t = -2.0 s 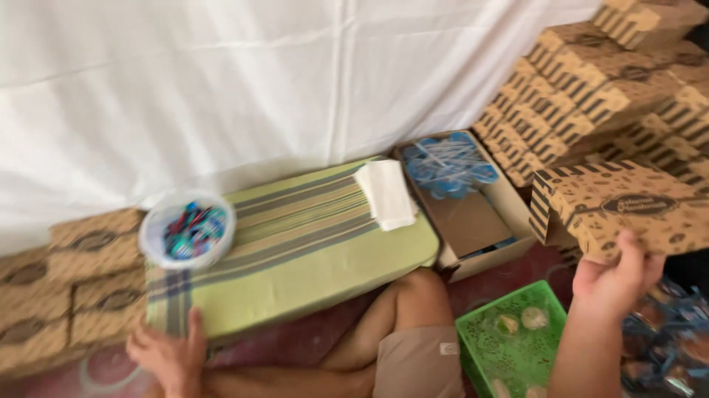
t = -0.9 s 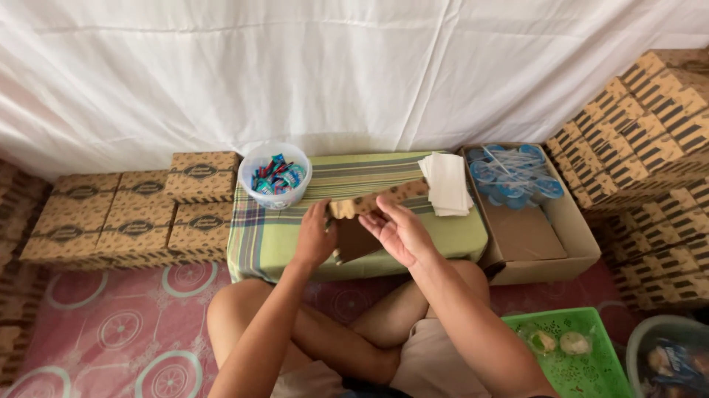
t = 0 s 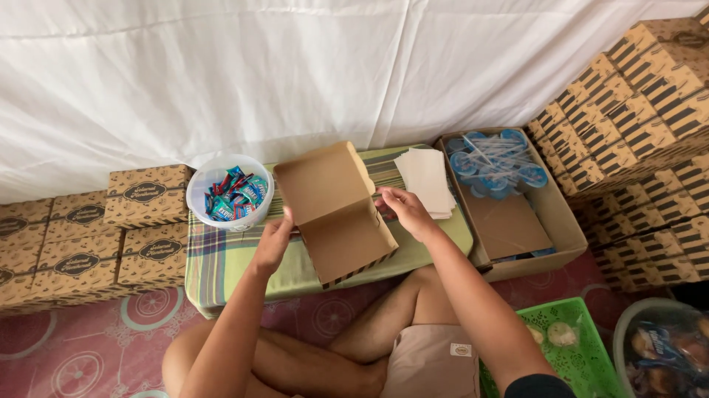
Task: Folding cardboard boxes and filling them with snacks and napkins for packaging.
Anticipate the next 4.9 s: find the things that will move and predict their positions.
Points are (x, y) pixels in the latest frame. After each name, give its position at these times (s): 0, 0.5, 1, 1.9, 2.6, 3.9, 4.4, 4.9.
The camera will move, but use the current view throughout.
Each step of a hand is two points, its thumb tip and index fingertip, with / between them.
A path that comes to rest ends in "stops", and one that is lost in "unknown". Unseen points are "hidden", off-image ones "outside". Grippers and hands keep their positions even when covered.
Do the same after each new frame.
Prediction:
patterned cardboard snack box: (336, 213) (344, 226) (341, 223) (343, 235) (343, 229) (333, 222) stops
white paper napkin: (427, 182) (427, 182) (427, 182) (427, 182) (424, 182) (388, 263) (383, 332) (392, 330)
left hand: (285, 209)/(310, 219) (306, 211)/(309, 214) (303, 210)/(307, 215) (334, 231)/(333, 220) (336, 291)/(334, 288) (379, 341)/(397, 299) (347, 374)/(346, 327) (343, 361)/(365, 336)
right hand: (385, 192)/(378, 190) (370, 209)/(374, 201) (370, 206)/(374, 194) (364, 218)/(362, 215) (420, 209)/(421, 205) (464, 270)/(444, 259) (474, 324)/(465, 318) (461, 353)/(443, 351)

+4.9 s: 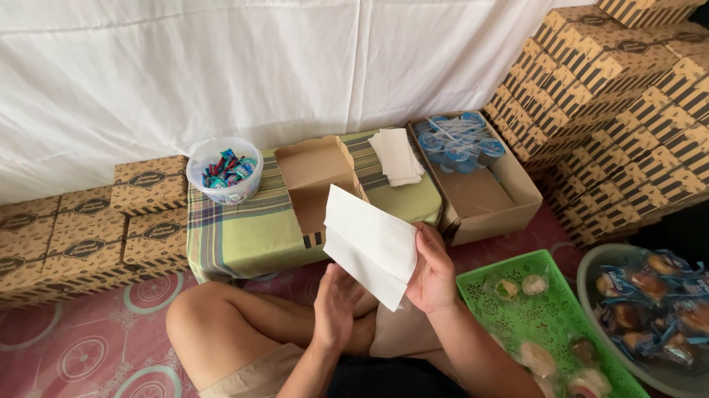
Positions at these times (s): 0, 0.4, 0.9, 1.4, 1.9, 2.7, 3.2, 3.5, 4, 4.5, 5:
white paper napkin: (370, 245) (367, 243) (353, 262) (355, 266) (367, 295) (359, 256) (341, 215) (331, 199) (329, 201) (335, 197) (339, 202)
left hand: (331, 269)/(349, 256) (346, 266)/(348, 256) (334, 272)/(337, 266) (325, 273)/(327, 270) (323, 297)/(340, 303) (320, 288)/(340, 285) (334, 251)/(345, 243) (342, 230)/(344, 222) (354, 220)/(345, 215) (317, 187)/(325, 159) (342, 191)/(343, 157)
right hand: (420, 233)/(406, 234) (431, 234)/(420, 230) (395, 260)/(390, 255) (403, 251)/(395, 251) (415, 281)/(414, 290) (414, 246)/(404, 251) (367, 196)/(366, 174) (343, 177)/(334, 162) (334, 181)/(327, 168) (308, 227)/(332, 223) (306, 226)/(330, 223)

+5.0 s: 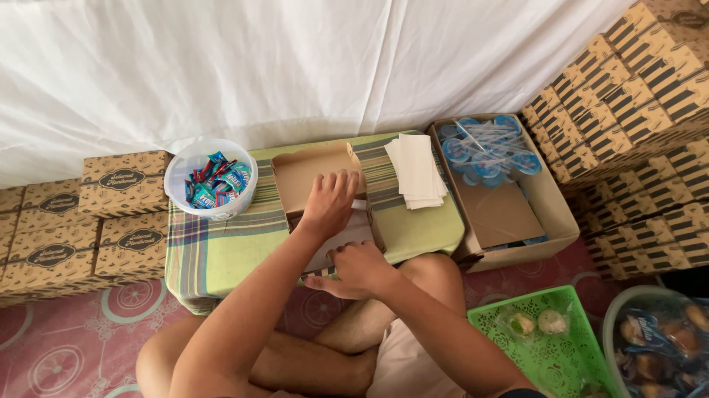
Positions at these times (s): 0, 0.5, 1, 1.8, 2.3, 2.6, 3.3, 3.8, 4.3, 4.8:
white paper napkin: (346, 231) (341, 232) (335, 233) (347, 230) (349, 230) (348, 230) (331, 237) (331, 237) (314, 245) (332, 228)
left hand: (349, 210)/(353, 175) (333, 214)/(350, 175) (306, 207)/(332, 177) (326, 268)/(333, 229) (318, 274)/(329, 231) (318, 273)/(329, 231) (317, 283)/(279, 242) (320, 281)/(282, 252) (316, 277)/(289, 254) (315, 276)/(289, 253)
right hand: (303, 281)/(333, 260) (303, 282)/(332, 260) (305, 282)/(331, 259) (314, 287)/(353, 269) (316, 294)/(352, 263) (319, 294)/(351, 260) (374, 255)/(384, 226) (379, 253)/(381, 231) (326, 231)/(316, 224) (318, 252)/(314, 245)

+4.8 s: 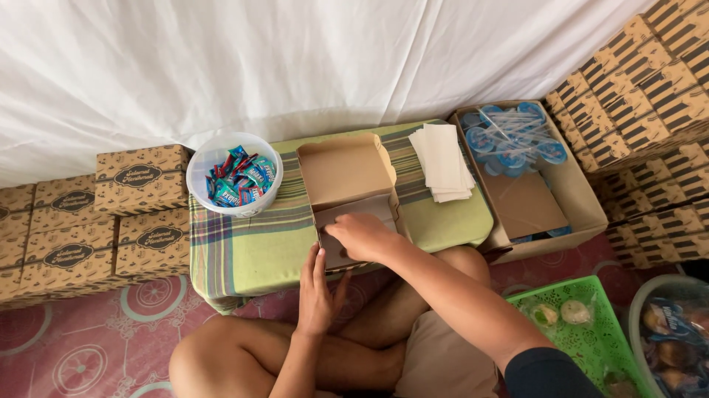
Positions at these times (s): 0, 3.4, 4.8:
clear water cup with blue lid: hidden (528, 231) (376, 230)
left hand: (347, 273)/(322, 251) (399, 300)/(367, 277) (340, 287)/(298, 254)
right hand: (347, 248)/(343, 241) (506, 244)/(550, 207) (376, 228)/(387, 195)

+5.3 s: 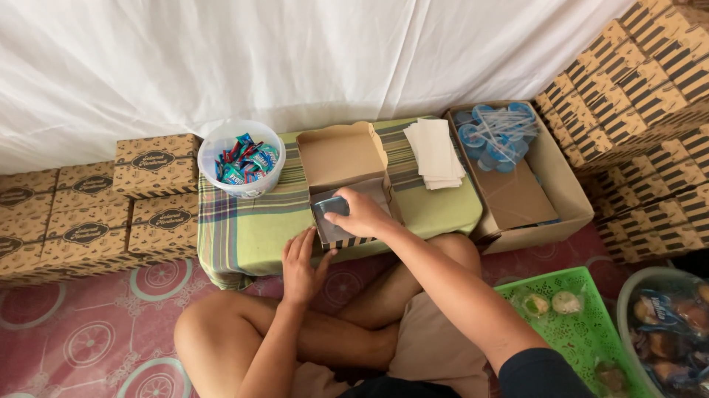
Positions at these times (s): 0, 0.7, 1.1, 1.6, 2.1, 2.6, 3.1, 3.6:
thin clear wrapped straw: hidden hidden hidden hidden (520, 168) (493, 153) (345, 193) (331, 196)
right hand: (328, 215)/(335, 198) (330, 221)/(334, 198) (346, 215)/(355, 188) (515, 180)/(529, 174) (520, 173)/(516, 173) (497, 166)/(491, 150) (369, 192)/(363, 195) (354, 196)/(341, 194)

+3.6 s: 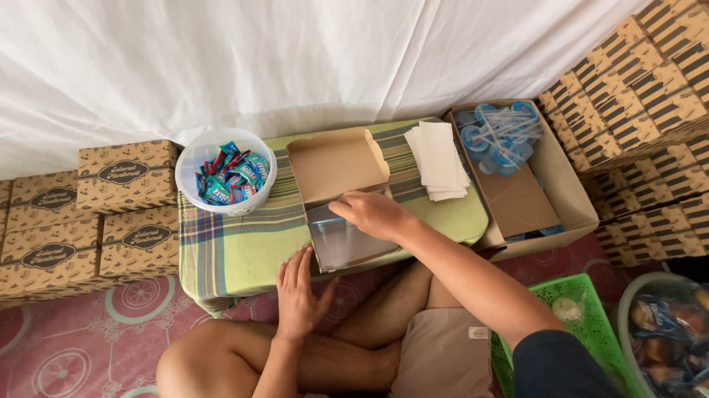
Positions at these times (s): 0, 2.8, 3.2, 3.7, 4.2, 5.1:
bun in blue and clear wrapper: hidden (707, 315) (423, 330) (390, 350) (399, 365) (395, 374)
left hand: (334, 279)/(310, 249) (363, 327)/(364, 302) (388, 351)/(392, 340) (348, 369)/(332, 348) (353, 378)/(344, 346) (346, 370)/(349, 365)
right hand: (353, 212)/(340, 211) (683, 333)/(686, 334) (468, 352)/(467, 313) (432, 352)/(432, 351) (445, 368)/(445, 363) (437, 359)/(441, 361)

